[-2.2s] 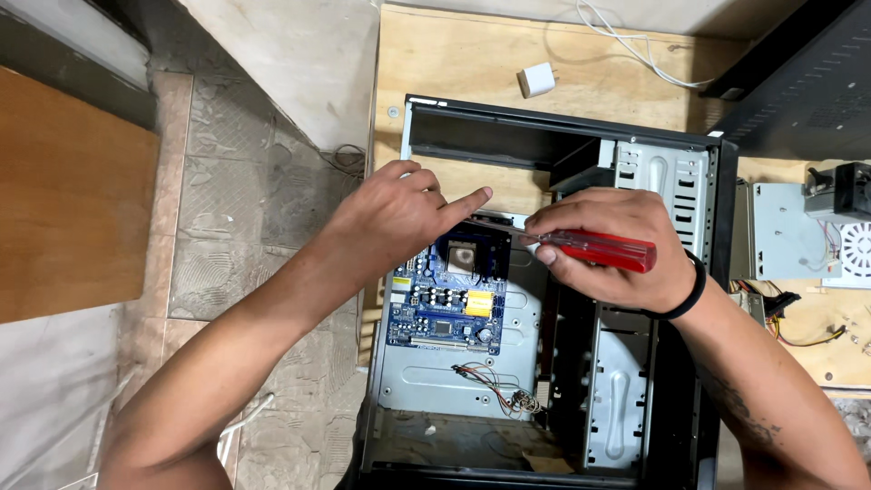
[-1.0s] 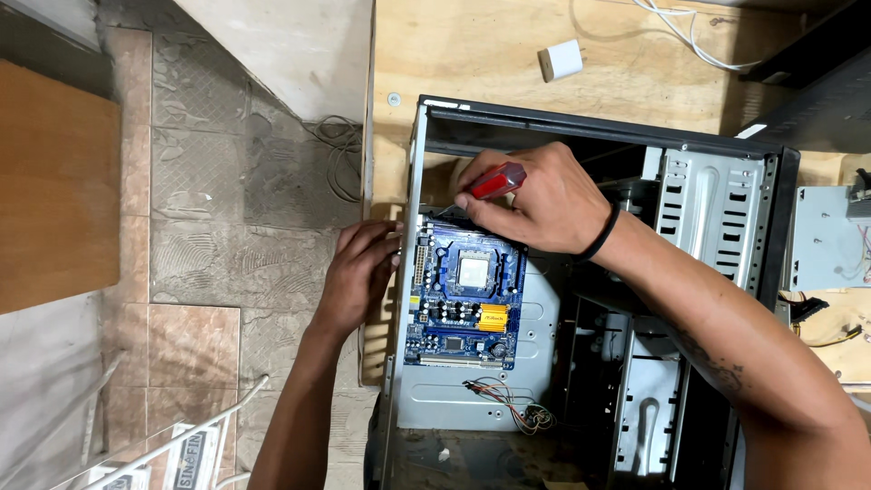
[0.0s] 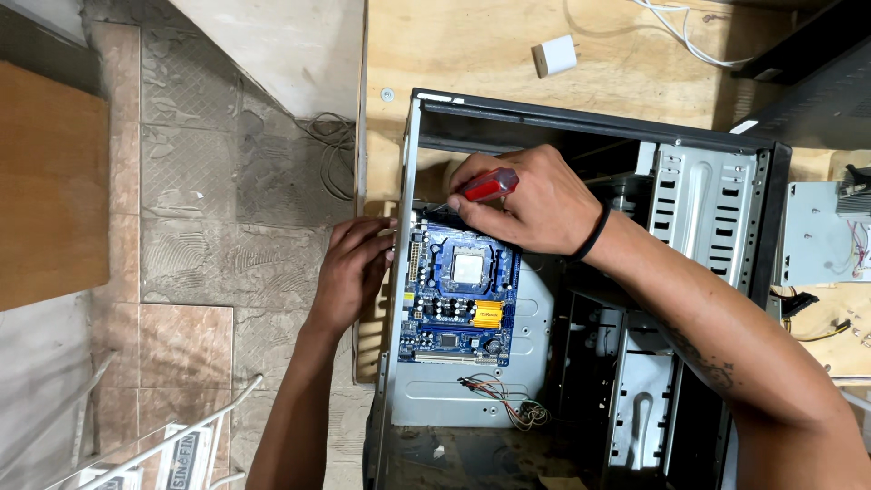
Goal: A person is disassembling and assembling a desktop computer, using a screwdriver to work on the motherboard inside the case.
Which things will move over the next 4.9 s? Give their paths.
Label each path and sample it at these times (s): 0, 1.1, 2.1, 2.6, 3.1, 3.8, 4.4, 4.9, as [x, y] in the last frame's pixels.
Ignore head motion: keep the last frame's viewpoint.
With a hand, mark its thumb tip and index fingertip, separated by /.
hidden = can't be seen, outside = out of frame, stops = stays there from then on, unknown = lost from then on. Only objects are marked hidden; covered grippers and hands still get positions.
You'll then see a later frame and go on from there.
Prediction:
red translucent-handled screwdriver: [476, 189] hidden [463, 183] [469, 195] [454, 201] [449, 204] [457, 203] [477, 188]
left hand: [392, 251]/[398, 239] [541, 185]/[535, 188] [487, 228]/[481, 211] [469, 215]/[462, 207] [376, 246]/[382, 234] [391, 248]/[395, 227] [390, 243]/[393, 222] [389, 241]/[396, 221]
right hand: [455, 197]/[453, 189] [460, 193]/[491, 190] [455, 216]/[464, 190] [441, 218]/[432, 186] [436, 225]/[427, 205] [454, 218]/[421, 178] [467, 203]/[422, 189] [459, 210]/[431, 210]

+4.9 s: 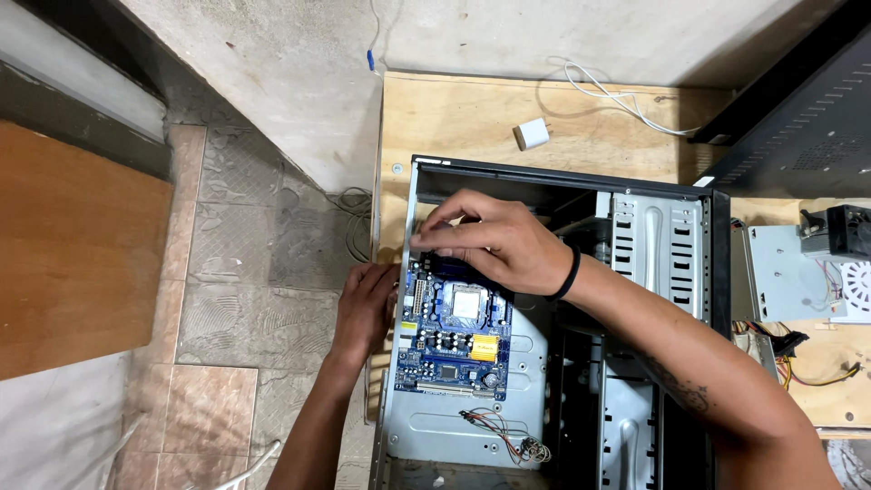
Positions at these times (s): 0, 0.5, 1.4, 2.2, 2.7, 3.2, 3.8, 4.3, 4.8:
red translucent-handled screwdriver: [450, 227] [468, 226] [437, 240] [449, 237] [439, 248] [449, 246] [436, 252] [426, 249] [426, 250]
right hand: [439, 245]/[416, 244] [427, 254]/[413, 229] [413, 251]/[400, 208] [428, 239]/[415, 201] [419, 251]/[406, 210] [447, 250]/[428, 215] [419, 249]/[405, 221] [430, 253]/[388, 218] [422, 253]/[391, 216]

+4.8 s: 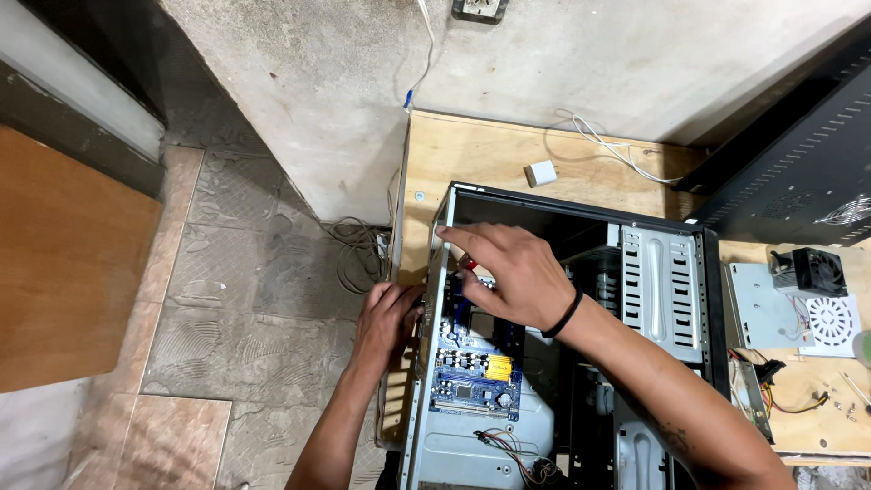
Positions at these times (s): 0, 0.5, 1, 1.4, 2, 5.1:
red translucent-handled screwdriver: [467, 263] [478, 254] [471, 269] [471, 255] hidden [773, 300]
right hand: [461, 266]/[437, 230] [462, 255]/[463, 229] [471, 277]/[444, 246] [464, 265]/[458, 233] [474, 283]/[453, 265] [739, 289]/[735, 281]

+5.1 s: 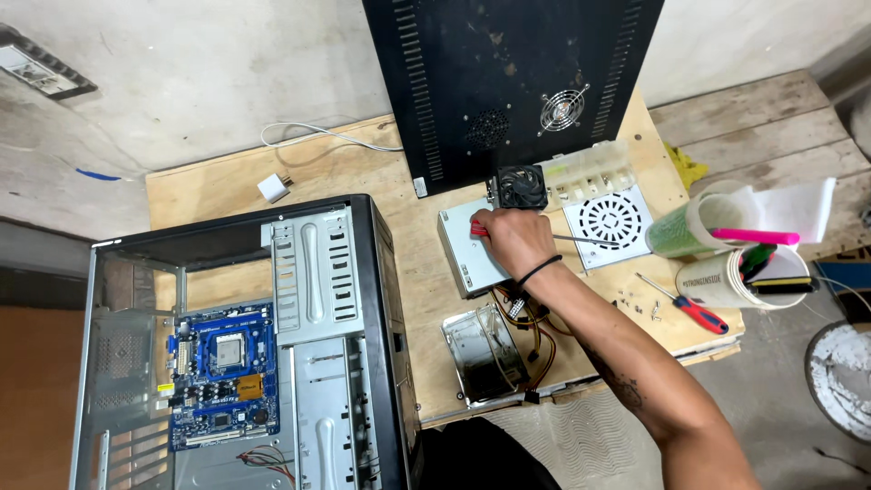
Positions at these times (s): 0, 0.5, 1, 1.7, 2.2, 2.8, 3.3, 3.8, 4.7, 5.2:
red translucent-handled screwdriver: [524, 234] [483, 224] [387, 254] [223, 348] [195, 340] [206, 383] [23, 364] outside [146, 369] [173, 367]
right hand: [488, 235]/[483, 228] [467, 230]/[466, 223] [372, 270]/[366, 264] [211, 358]/[215, 356] [174, 346]/[184, 361] [188, 401]/[199, 397] outside/[6, 384] [156, 346]/[168, 343] [230, 425]/[245, 418] [224, 421]/[237, 418]

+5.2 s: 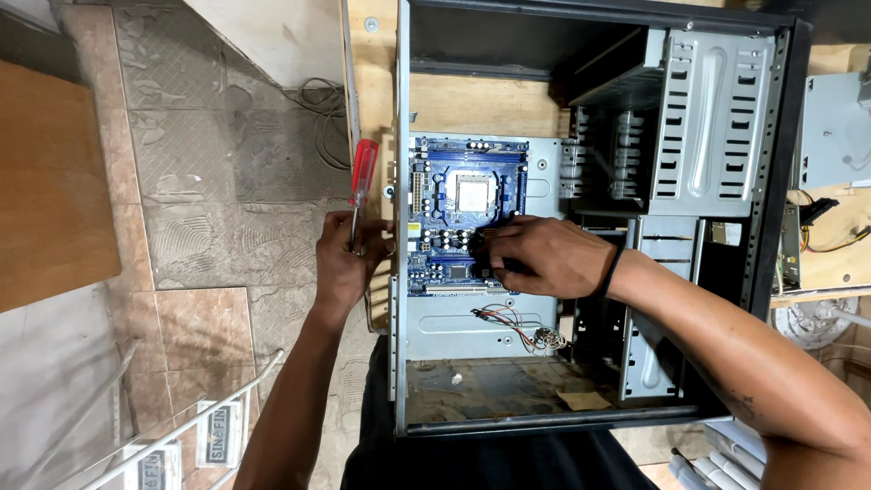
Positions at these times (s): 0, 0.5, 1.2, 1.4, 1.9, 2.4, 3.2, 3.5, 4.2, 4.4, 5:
red translucent-handled screwdriver: [359, 188] [353, 183] [364, 207] [368, 207] [370, 207] [372, 206] stops
right hand: [500, 272]/[503, 270] [526, 250]/[529, 247] [530, 262]/[538, 256] [528, 263]/[528, 262] [524, 265]/[522, 265] [516, 253]/[518, 251] [527, 245]/[527, 245] [526, 247]/[527, 242] stops

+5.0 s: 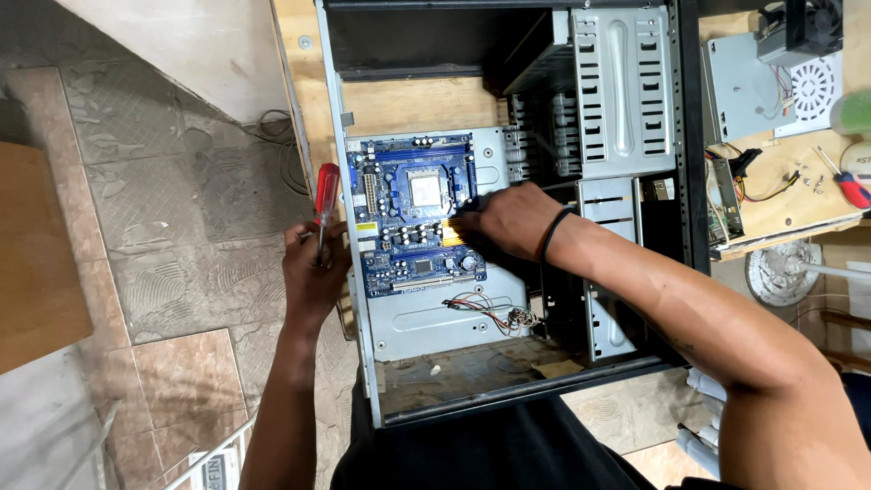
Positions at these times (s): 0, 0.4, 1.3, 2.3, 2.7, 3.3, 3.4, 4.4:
red translucent-handled screwdriver: [325, 207] [327, 207] [326, 207] [341, 205] [335, 207] [633, 68] [603, 110] [536, 191]
left hand: [351, 244]/[347, 227] [351, 245]/[348, 227] [350, 245]/[345, 227] [367, 251]/[358, 231] [363, 245]/[335, 259] [363, 253]/[349, 225] [360, 254]/[349, 228] [339, 240]/[347, 221]
right hand: [480, 236]/[484, 227] [480, 237]/[482, 228] [481, 239]/[483, 232] [313, 169]/[318, 154] [336, 211]/[338, 188] [698, 13]/outside [639, 90]/[613, 65] [532, 198]/[536, 174]

